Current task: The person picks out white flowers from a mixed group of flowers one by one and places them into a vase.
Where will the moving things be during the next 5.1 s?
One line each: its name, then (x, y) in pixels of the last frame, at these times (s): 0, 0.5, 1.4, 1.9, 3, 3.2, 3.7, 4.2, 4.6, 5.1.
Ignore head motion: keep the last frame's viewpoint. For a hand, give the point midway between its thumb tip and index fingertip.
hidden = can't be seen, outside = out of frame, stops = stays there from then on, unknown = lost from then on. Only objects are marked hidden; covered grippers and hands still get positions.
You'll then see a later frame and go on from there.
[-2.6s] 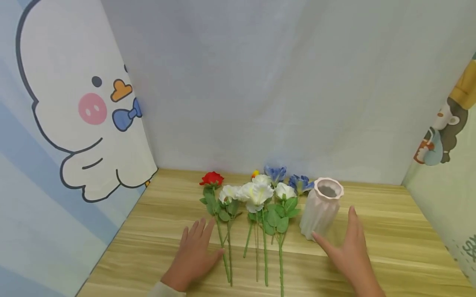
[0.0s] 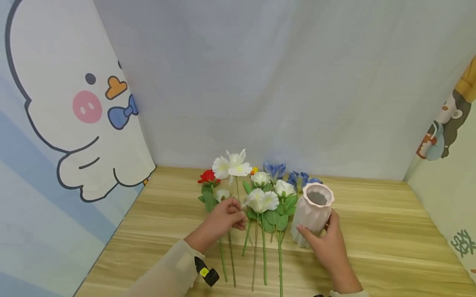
white iris flower: (234, 173) (255, 164) (248, 146) (248, 133) (285, 139) (289, 141) (294, 153) (324, 192) stops
left hand: (241, 208) (257, 198) (268, 172) (273, 155) (296, 171) (299, 175) (302, 181) (297, 182) (276, 188) (257, 199)

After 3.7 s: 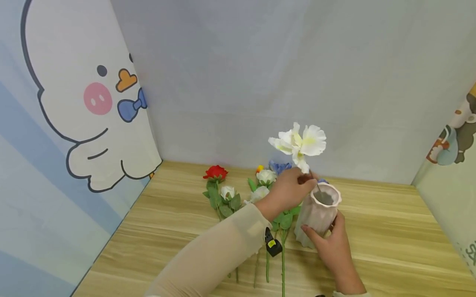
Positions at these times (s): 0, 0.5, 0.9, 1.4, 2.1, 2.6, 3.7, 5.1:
white iris flower: (301, 152) (331, 192) stops
small orange tulip: (259, 171) (259, 171) (259, 171) (259, 171) (259, 171) (259, 171) (254, 183) (245, 189)
left hand: (309, 180) (303, 181) (281, 187) (262, 197) (250, 211) (249, 214) (253, 209) (255, 221)

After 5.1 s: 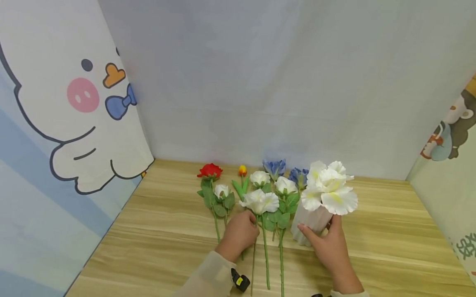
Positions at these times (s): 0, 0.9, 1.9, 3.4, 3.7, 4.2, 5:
white iris flower: (259, 208) (256, 193) (236, 165) (207, 168) (221, 166) (239, 164) (272, 150)
left hand: (251, 220) (259, 207) (254, 183) (239, 168) (248, 168) (263, 166) (285, 164)

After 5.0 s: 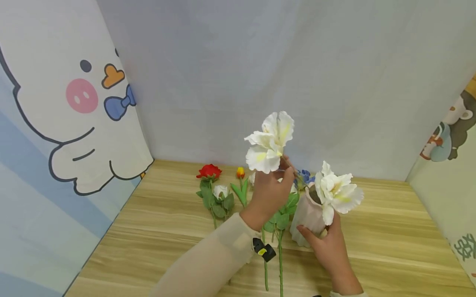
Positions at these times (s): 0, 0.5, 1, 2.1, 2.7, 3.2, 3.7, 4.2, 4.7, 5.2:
white iris flower: (273, 149) (297, 153) (312, 159) (315, 167) stops
white rose with dark stem: (224, 207) (224, 207) (224, 207) (224, 207) (224, 207) (224, 207) (224, 207) (230, 207) (234, 201) (234, 197)
left hand: (286, 163) (301, 176) (306, 173) (284, 179) (260, 203) (235, 208) (223, 213) (224, 227) (232, 218) (236, 214)

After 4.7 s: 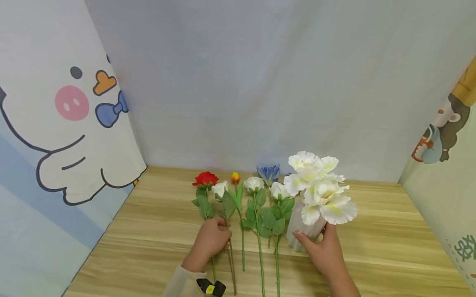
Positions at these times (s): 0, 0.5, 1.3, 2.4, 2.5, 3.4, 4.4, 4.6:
white rose with dark stem: (225, 209) (225, 205) (236, 202) (240, 200) (239, 199) (218, 198) (228, 181) (236, 181)
left hand: (227, 224) (231, 220) (237, 219) (243, 218) (241, 217) (238, 202) (249, 184) (255, 184)

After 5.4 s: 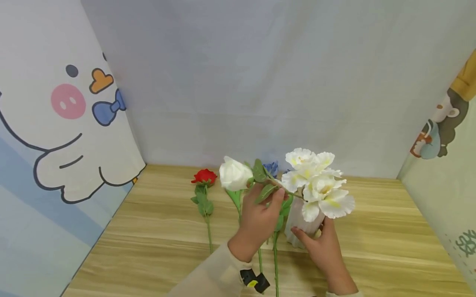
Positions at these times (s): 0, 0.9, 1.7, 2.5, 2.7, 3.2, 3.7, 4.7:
white rose with dark stem: (260, 180) (300, 175) (308, 186) stops
left hand: (280, 187) (300, 188) (292, 187) (292, 195) (293, 194) (278, 193) (264, 217) (254, 231)

